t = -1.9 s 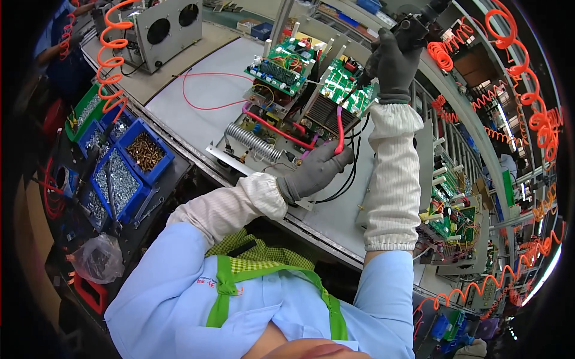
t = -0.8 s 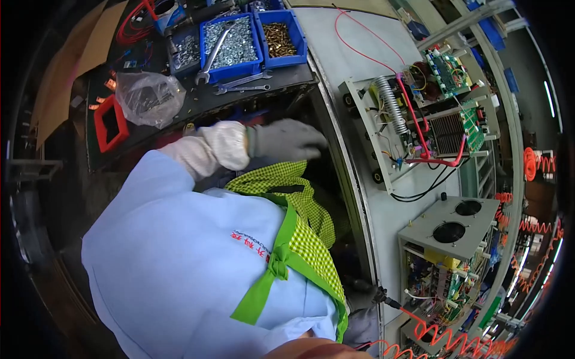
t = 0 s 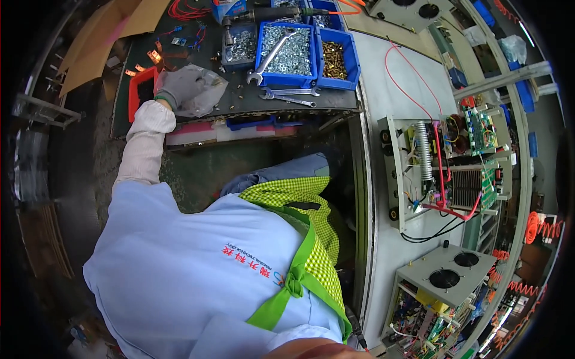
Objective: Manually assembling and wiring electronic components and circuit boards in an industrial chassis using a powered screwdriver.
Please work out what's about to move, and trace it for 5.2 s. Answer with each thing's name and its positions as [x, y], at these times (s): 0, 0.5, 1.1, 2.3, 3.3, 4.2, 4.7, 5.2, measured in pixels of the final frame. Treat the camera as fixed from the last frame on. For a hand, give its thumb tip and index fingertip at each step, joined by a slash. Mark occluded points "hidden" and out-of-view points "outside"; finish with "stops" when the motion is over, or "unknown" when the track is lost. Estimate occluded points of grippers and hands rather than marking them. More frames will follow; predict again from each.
small green circuit board with wires: hidden hidden hidden [406, 225] [412, 243] [405, 247] [406, 244] hidden
small silver bolt with washer: hidden hidden [357, 197] [400, 241] [415, 250] [407, 249] [408, 248] [402, 239]
left hand: [202, 77]/[198, 75] [219, 51]/[220, 45] [351, 196]/[365, 192] [429, 207]/[419, 210] [422, 247]/[424, 245] [405, 245]/[411, 242] [405, 242]/[410, 238] [399, 235]/[408, 234]
right hand: [344, 271]/[346, 270] [358, 244]/[358, 239] [365, 194]/[343, 176] [413, 243]/[404, 229] [414, 255]/[415, 245] [417, 251]/[405, 245] [415, 252]/[409, 245] [424, 235]/[425, 228]

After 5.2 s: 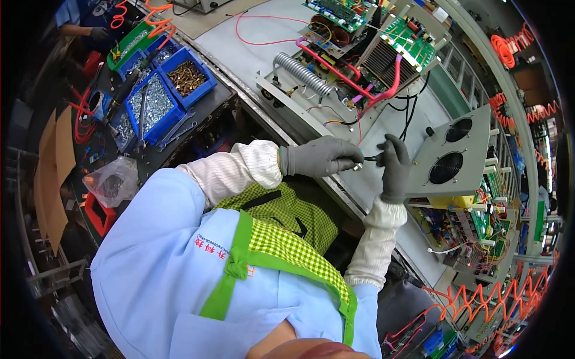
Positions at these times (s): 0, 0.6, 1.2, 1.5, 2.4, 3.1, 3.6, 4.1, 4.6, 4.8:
small silver bolt with washer: [357, 167] hidden hidden hidden [364, 133] hidden hidden hidden hidden hidden
left hand: [350, 166]/[361, 158] [350, 144]/[357, 138] [358, 135]/[366, 133] [358, 136]/[364, 130] [362, 133]/[372, 117] [371, 128]/[370, 110] [371, 132]/[366, 117] [375, 131]/[371, 117] [371, 117]/[368, 117] [365, 119]/[362, 118]
right hand: [384, 144]/[383, 137] [375, 141]/[374, 139] [365, 138]/[365, 132] [365, 140]/[369, 132] [363, 139]/[363, 133] [361, 137]/[360, 129] [364, 136]/[361, 128] [363, 136]/[361, 131] [347, 143]/[345, 135] [346, 145]/[346, 139]

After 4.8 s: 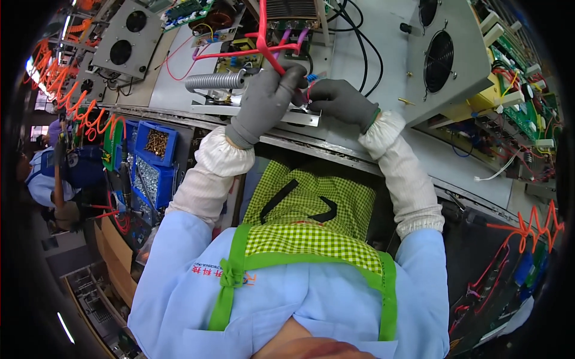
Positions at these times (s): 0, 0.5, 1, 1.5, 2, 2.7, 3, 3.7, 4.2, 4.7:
thick red cable with purple ends: [261, 43] [262, 50] [263, 50] [262, 46] [284, 39] [297, 32] [298, 34] [296, 30] [256, 48] [256, 48]
left hand: [296, 73]/[299, 72] [293, 94]/[292, 87] [294, 89]/[294, 88] [299, 92]/[296, 81] [311, 94]/[302, 85] [319, 87]/[308, 81] [319, 85]/[308, 81] [316, 84]/[307, 76] [131, 196]/[118, 187] [118, 196]/[110, 192]
right hand: [315, 106]/[311, 100] [310, 107]/[300, 104] [304, 103]/[299, 109] [305, 105]/[305, 114] [313, 104]/[318, 109] [334, 100]/[330, 102] [337, 101]/[327, 98] [344, 104]/[326, 97] [334, 84]/[334, 84] [368, 128]/[365, 97]

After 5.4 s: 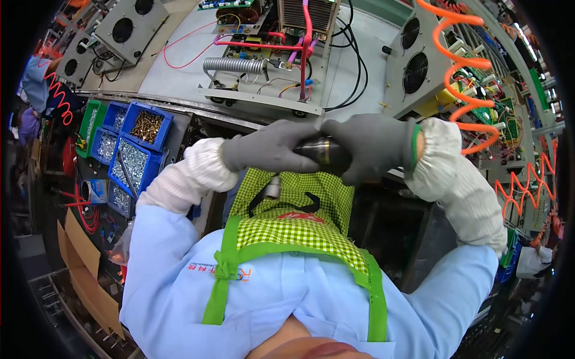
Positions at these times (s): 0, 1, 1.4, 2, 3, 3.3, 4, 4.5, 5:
black angled pneumatic ratchet wrench: [323, 151] [349, 70] [337, 66] [333, 72] [328, 73] [328, 73] [331, 73] [334, 72] [365, 37]
thick red cable with purple ends: [307, 40] [300, 46] [298, 47] [302, 51] [307, 49] [305, 48] [290, 40] stops
left hand: [316, 169]/[327, 142] [312, 93]/[306, 83] [308, 90]/[308, 84] [311, 89]/[308, 84] [312, 90]/[309, 84] [312, 90]/[309, 83] [308, 123]/[299, 81] [307, 121]/[299, 88] [306, 116]/[294, 74]
right hand: [352, 177]/[333, 138] [367, 83]/[358, 67] [352, 75]/[349, 68] [340, 76]/[335, 68] [346, 79]/[344, 77] [343, 76]/[334, 70] [346, 79]/[335, 66] [340, 83]/[338, 66] [374, 48]/[377, 36]

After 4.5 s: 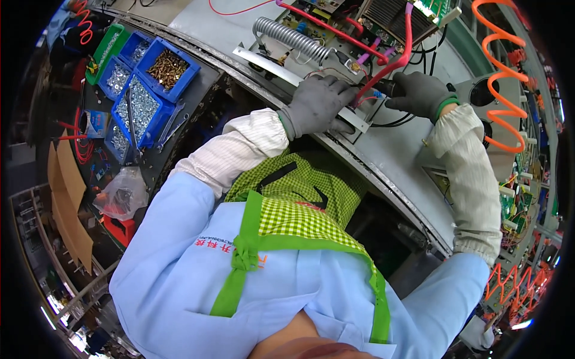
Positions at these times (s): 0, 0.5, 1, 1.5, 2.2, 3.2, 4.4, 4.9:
straight grey pneumatic screwdriver: hidden [413, 239] [413, 239] [413, 239] [413, 239] hidden [403, 239] [358, 201]
black angled pneumatic ratchet wrench: [395, 88] [449, 80] [198, 62] [116, 95] [109, 99] stops
left hand: [348, 127]/[354, 89] [352, 125]/[358, 77] [220, 67]/[197, 9] [117, 115]/[106, 106] [117, 105]/[100, 92] [159, 165]/[154, 158] [353, 139]/[360, 137] [372, 123]/[379, 119]
right hand: [397, 104]/[402, 84] [452, 97]/[460, 84] [261, 128]/[198, 79] [319, 200]/[320, 177] [371, 135]/[385, 121] [342, 110]/[356, 108] [405, 265]/[415, 253] [347, 247]/[355, 223]

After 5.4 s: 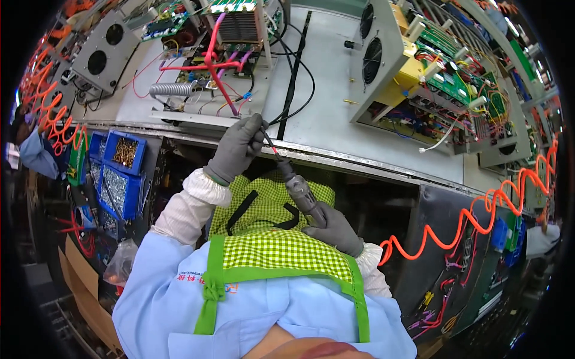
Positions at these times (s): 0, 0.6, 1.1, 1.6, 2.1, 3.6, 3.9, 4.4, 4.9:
straight grey pneumatic screwdriver: [301, 194] [320, 177] [325, 168] [315, 166] [311, 165] [311, 128] [310, 128] [307, 121] [301, 117]
small green circuit board with wires: [247, 95] [253, 98] [257, 100] [257, 101] [253, 112] [247, 109] [244, 108] [242, 106] [234, 107]
left hand: [254, 115]/[263, 127] [271, 96]/[260, 84] [243, 107]/[248, 94] [245, 105]/[249, 96] [240, 111]/[245, 105] [238, 105]/[239, 101] [237, 106]/[237, 101] [213, 120]/[206, 103] [229, 103]/[230, 97]
right hand: [305, 233]/[307, 213] [315, 213]/[321, 195] [322, 197]/[330, 182] [316, 196]/[324, 179] [317, 193]/[325, 173] [335, 144]/[332, 125] [331, 144]/[331, 123] [326, 137]/[326, 117] [320, 133]/[321, 113]

